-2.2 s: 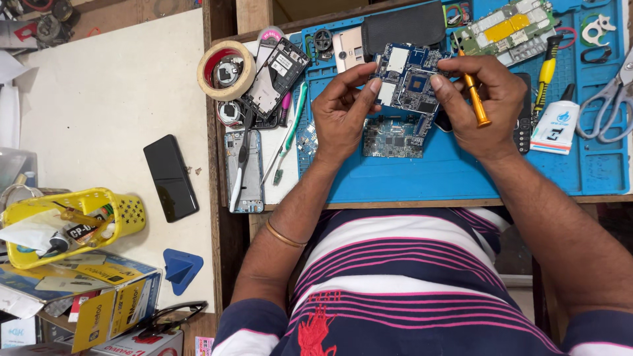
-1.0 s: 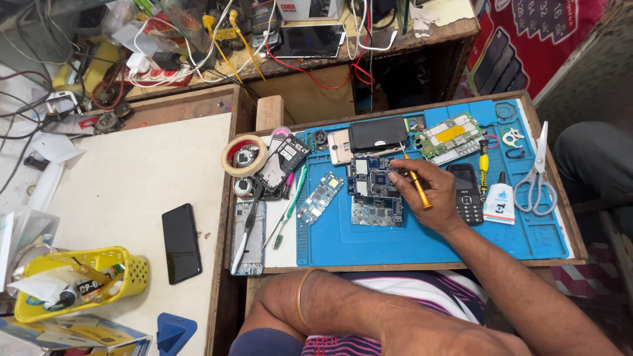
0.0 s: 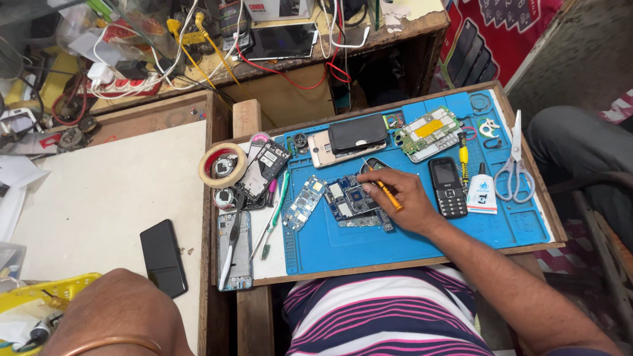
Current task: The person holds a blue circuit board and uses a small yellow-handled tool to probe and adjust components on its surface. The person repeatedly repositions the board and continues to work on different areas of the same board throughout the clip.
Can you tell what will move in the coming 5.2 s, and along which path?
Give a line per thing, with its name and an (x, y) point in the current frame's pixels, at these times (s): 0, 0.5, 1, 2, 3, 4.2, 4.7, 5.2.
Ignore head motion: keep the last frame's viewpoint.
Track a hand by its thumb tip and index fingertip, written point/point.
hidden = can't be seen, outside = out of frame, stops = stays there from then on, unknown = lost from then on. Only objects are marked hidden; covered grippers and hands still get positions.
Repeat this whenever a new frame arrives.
blue circuit board: (351, 197) (353, 196) (362, 166) (368, 167) (359, 157) (370, 158) (375, 161) (371, 158)
small yellow-orange handled screwdriver: (386, 191) (387, 190) (408, 162) (415, 157) (407, 170) (396, 180) (394, 191) (414, 176)
right hand: (366, 190)/(360, 179) (366, 190)/(361, 177) (386, 163)/(382, 146) (392, 156)/(387, 140) (392, 166)/(395, 156) (381, 181)/(381, 168) (379, 188)/(376, 177) (395, 172)/(391, 168)

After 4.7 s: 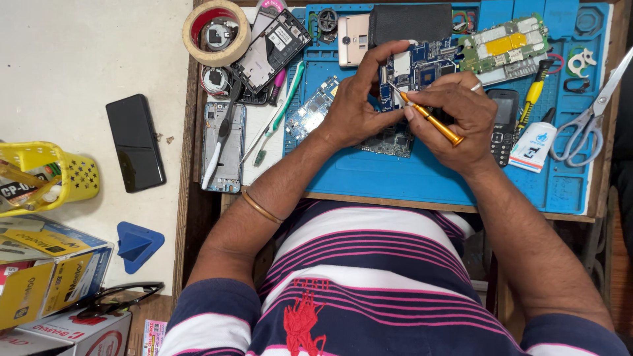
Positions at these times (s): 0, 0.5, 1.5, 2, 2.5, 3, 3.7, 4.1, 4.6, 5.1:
blue circuit board: (417, 71) (412, 65) (400, 55) (398, 55) (399, 52) (399, 50) (402, 49) stops
small yellow-orange handled screwdriver: (428, 116) (462, 102) (444, 91) (442, 92) (444, 91) (444, 92) (446, 95) (446, 95) (458, 94) (457, 95)
left hand: (416, 110)/(409, 39) (412, 104)/(397, 28) (380, 35)/(383, 8) (379, 36)/(383, 43) (378, 34)/(383, 37) (377, 31)/(384, 24) (374, 38)/(383, 29) (374, 40)/(382, 34) (374, 43)/(379, 42) (374, 46)/(379, 45)
right hand: (410, 108)/(412, 93) (439, 91)/(436, 85) (415, 74)/(411, 92) (416, 79)/(410, 91) (417, 78)/(411, 90) (418, 79)/(414, 85) (418, 84)/(418, 92) (419, 84)/(418, 90) (429, 77)/(424, 85) (429, 79)/(425, 88)

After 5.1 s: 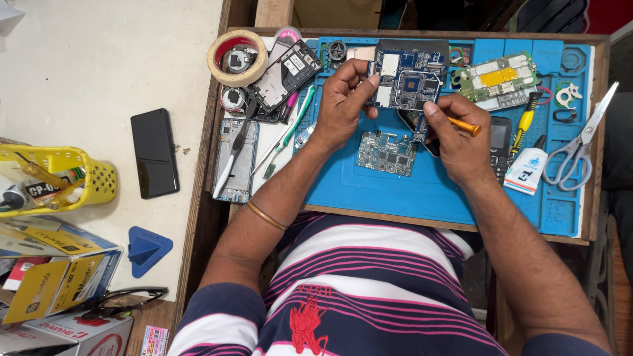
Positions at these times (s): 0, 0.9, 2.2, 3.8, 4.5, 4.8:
small yellow-orange handled screwdriver: (455, 122) (468, 117) (472, 118) (457, 115) (445, 114) (447, 109)
left hand: (378, 75)/(383, 75) (386, 75)/(389, 41) (373, 67)/(389, 43) unknown
right hand: (428, 107)/(425, 114) (440, 98)/(434, 106) (445, 99)/(439, 107) (430, 96)/(420, 107) (421, 104)/(413, 110) (423, 100)/(416, 104)

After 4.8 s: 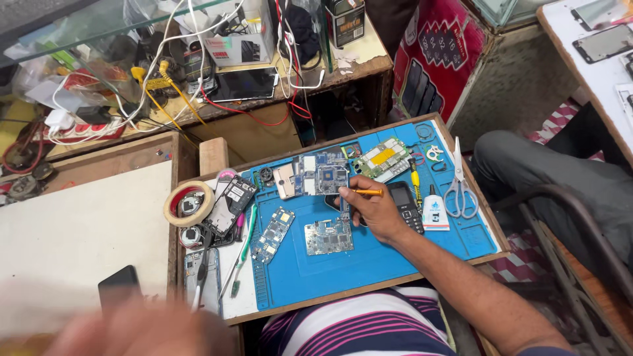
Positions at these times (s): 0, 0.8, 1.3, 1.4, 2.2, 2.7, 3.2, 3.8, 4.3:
blue circuit board: (320, 173) (318, 184) (309, 188) (308, 187) (315, 191) (312, 189) (318, 188) (314, 188) (312, 186)
small yellow-orange handled screwdriver: (363, 191) (363, 190) (363, 194) (363, 195) (368, 197) (365, 197) (372, 200) (376, 199) (377, 200)
left hand: (194, 301)/(30, 310) (328, 210)/(292, 163) (327, 206)/(290, 171) (326, 204)/(287, 171) (332, 211)/(292, 172) (330, 209)/(290, 174) (332, 210)/(290, 176) (330, 210)/(287, 175) (329, 208)/(285, 172)
right hand: (342, 191)/(341, 195) (342, 193)/(343, 199) (342, 198)/(341, 203) (342, 197)/(341, 204) (344, 196)/(345, 208) (340, 203)/(346, 209) (347, 208)/(351, 205) (356, 193)/(344, 204) (357, 197)/(345, 201)

